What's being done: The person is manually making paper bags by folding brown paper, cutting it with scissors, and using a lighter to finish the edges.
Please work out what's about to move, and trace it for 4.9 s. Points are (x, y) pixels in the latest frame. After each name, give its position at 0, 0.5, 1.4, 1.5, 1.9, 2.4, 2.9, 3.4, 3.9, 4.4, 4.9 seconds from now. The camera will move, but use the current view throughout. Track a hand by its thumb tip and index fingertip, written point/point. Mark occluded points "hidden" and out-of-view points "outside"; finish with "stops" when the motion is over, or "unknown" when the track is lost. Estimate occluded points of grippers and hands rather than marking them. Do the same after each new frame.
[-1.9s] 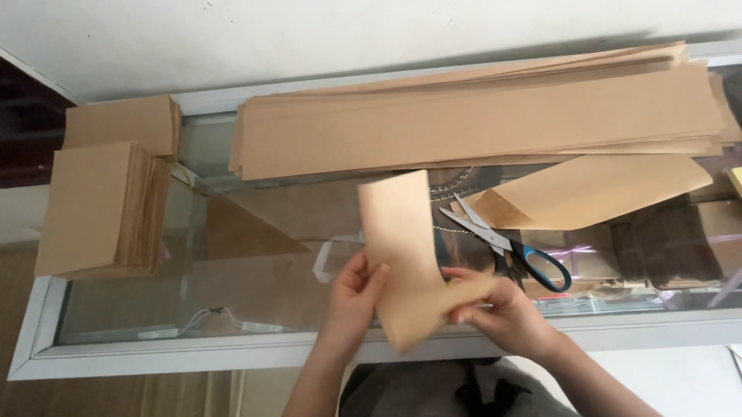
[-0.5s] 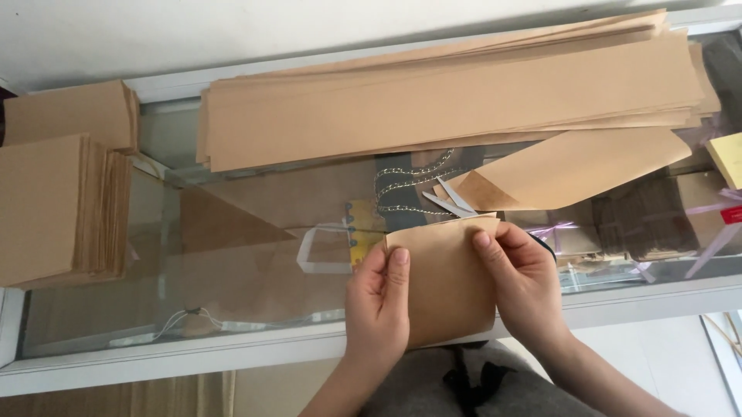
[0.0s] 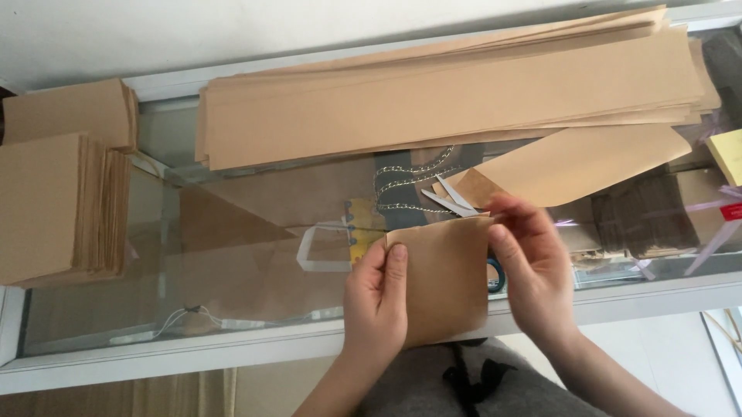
brown paper sheet: (443, 280) (450, 299) (342, 262) (339, 265) (359, 257) (359, 259) (365, 261) (384, 228) (382, 226) (378, 235) (377, 237)
red lighter: (732, 212) (732, 212) (732, 212) (732, 212) (732, 212) (732, 212) (732, 212) outside (349, 265) (318, 233) (316, 203)
left hand: (402, 249)/(414, 269) (424, 263)/(443, 255) (403, 247)/(400, 214) (398, 248)/(395, 212) (327, 250)/(321, 214) (306, 272)/(309, 242) (327, 288)/(305, 242) (349, 274)/(324, 243) (352, 299)/(325, 236) (353, 300)/(286, 230) (350, 299)/(310, 246)
right hand: (495, 230)/(493, 205) (438, 250)/(442, 245) (406, 219)/(418, 225) (406, 221)/(420, 228) (410, 220)/(423, 227) (415, 242)/(424, 227) (601, 206)/(616, 204) (724, 187)/outside (343, 283)/(337, 269) (311, 244)/(310, 239) (298, 224)/(312, 216)

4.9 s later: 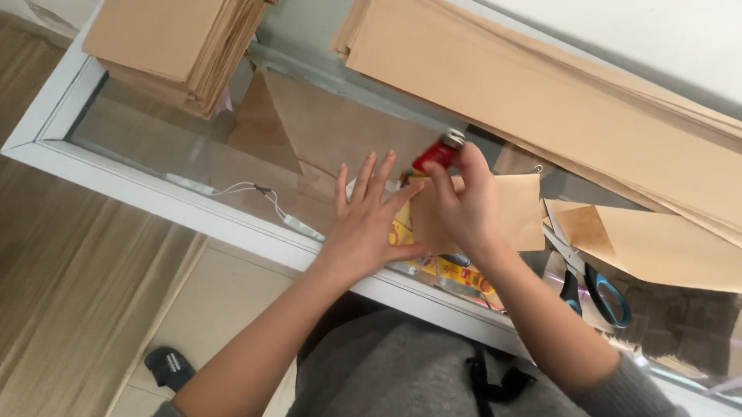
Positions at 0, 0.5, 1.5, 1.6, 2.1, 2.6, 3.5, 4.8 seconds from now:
brown paper sheet: (493, 214) (477, 212) (479, 212) (481, 216) (393, 162) (401, 159) (436, 154) (459, 156)
black and blue scissors: (580, 266) (580, 266) (580, 266) (580, 266) (580, 266) (579, 273) (481, 256) (487, 236)
red lighter: (439, 152) (426, 248) outside outside (688, 343) stops
left hand: (431, 256)/(417, 188) (422, 273)/(418, 186) (436, 241)/(427, 242) (430, 244)/(428, 241) (380, 195)/(380, 206) (416, 177)/(397, 164) (451, 166)/(439, 174) (469, 172)/(509, 207)
right hand: (420, 162)/(437, 162) (410, 252)/(424, 249) outside (741, 346)/outside (586, 309)/(580, 291) (564, 320)/(585, 291) (502, 289)/(475, 265) (504, 268)/(480, 257)

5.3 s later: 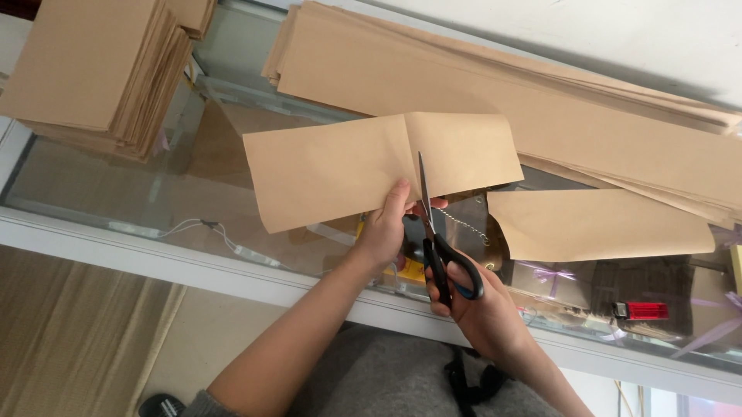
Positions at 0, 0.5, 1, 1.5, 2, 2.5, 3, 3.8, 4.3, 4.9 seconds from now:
black and blue scissors: (431, 237) (431, 237) (431, 238) (431, 238) (432, 240) (431, 240) (433, 239) (435, 228) (435, 221) (440, 211)
left hand: (401, 180)/(448, 208) (401, 180)/(447, 210) (401, 180)/(448, 211) (402, 180)/(446, 212) (402, 180)/(445, 210) (401, 180)/(444, 208) (403, 181)/(445, 211) (407, 184)/(446, 212) (404, 185)/(444, 213) (406, 193)/(435, 217)
right hand: (450, 267)/(433, 265) (450, 267)/(434, 266) (451, 268)/(436, 267) (449, 269)/(433, 266) (447, 274)/(429, 262) (443, 278)/(427, 257) (444, 274)/(428, 249) (443, 263)/(430, 239) (443, 256)/(431, 230) (446, 240)/(435, 226)

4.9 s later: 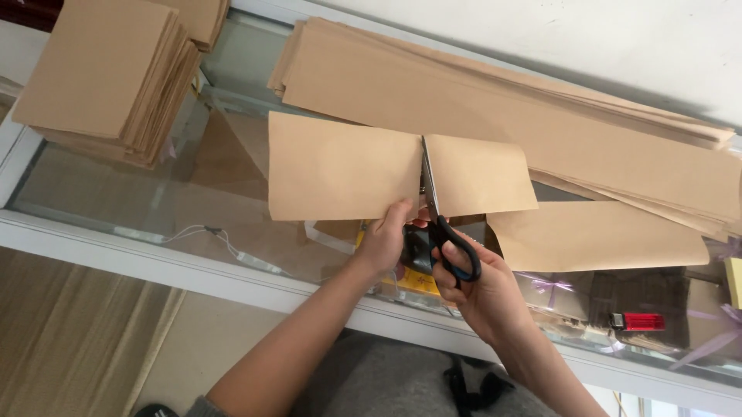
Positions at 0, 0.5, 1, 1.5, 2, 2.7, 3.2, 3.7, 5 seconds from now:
brown paper sheet: (388, 173) (385, 171) (297, 151) (486, 179) (476, 171) (300, 156) (255, 160) (256, 169) (256, 169)
small brown paper piece: hidden hidden (485, 160) (485, 160) (476, 174) (304, 157) (255, 160) (256, 169) (256, 169)
curled brown paper sheet: (596, 236) (596, 236) (596, 236) (596, 236) (596, 236) (596, 236) (596, 236) (586, 234) (466, 263)
black and blue scissors: (438, 220) (433, 217) (445, 273) stops
left hand: (406, 203)/(434, 226) (406, 210)/(428, 230) (361, 194)/(362, 195) (426, 153)/(419, 164) (412, 149)/(407, 150) (237, 174)/(225, 163) (249, 203)/(229, 181) (490, 228)/(470, 212) (450, 229)/(462, 224)
right hand: (445, 249)/(434, 235) (441, 245)/(432, 233) (463, 315)/(455, 271) (482, 303)/(476, 283) (496, 302)/(487, 288) (498, 295)/(492, 290) (525, 284)/(537, 260) (520, 269)/(530, 242) (496, 283)/(495, 306)

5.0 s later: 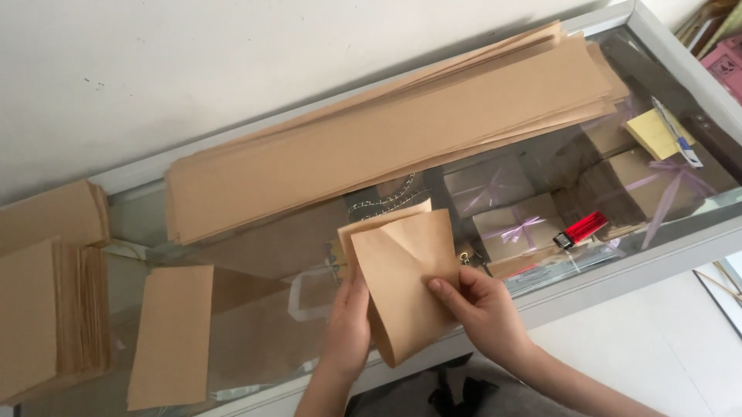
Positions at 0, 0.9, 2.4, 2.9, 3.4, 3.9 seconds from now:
curled brown paper sheet: (406, 280) (428, 306) (406, 272) (385, 287) (409, 324) (409, 322)
left hand: (362, 271)/(378, 254) (410, 286)/(408, 317) (324, 266)/(329, 264) (322, 256)/(314, 262) (391, 273)/(390, 274) (385, 274)/(387, 275)
right hand: (434, 284)/(447, 304) (413, 254)/(409, 231) (479, 230)/(478, 232) (463, 233)/(473, 212) (403, 261)/(404, 271) (409, 258)/(407, 266)

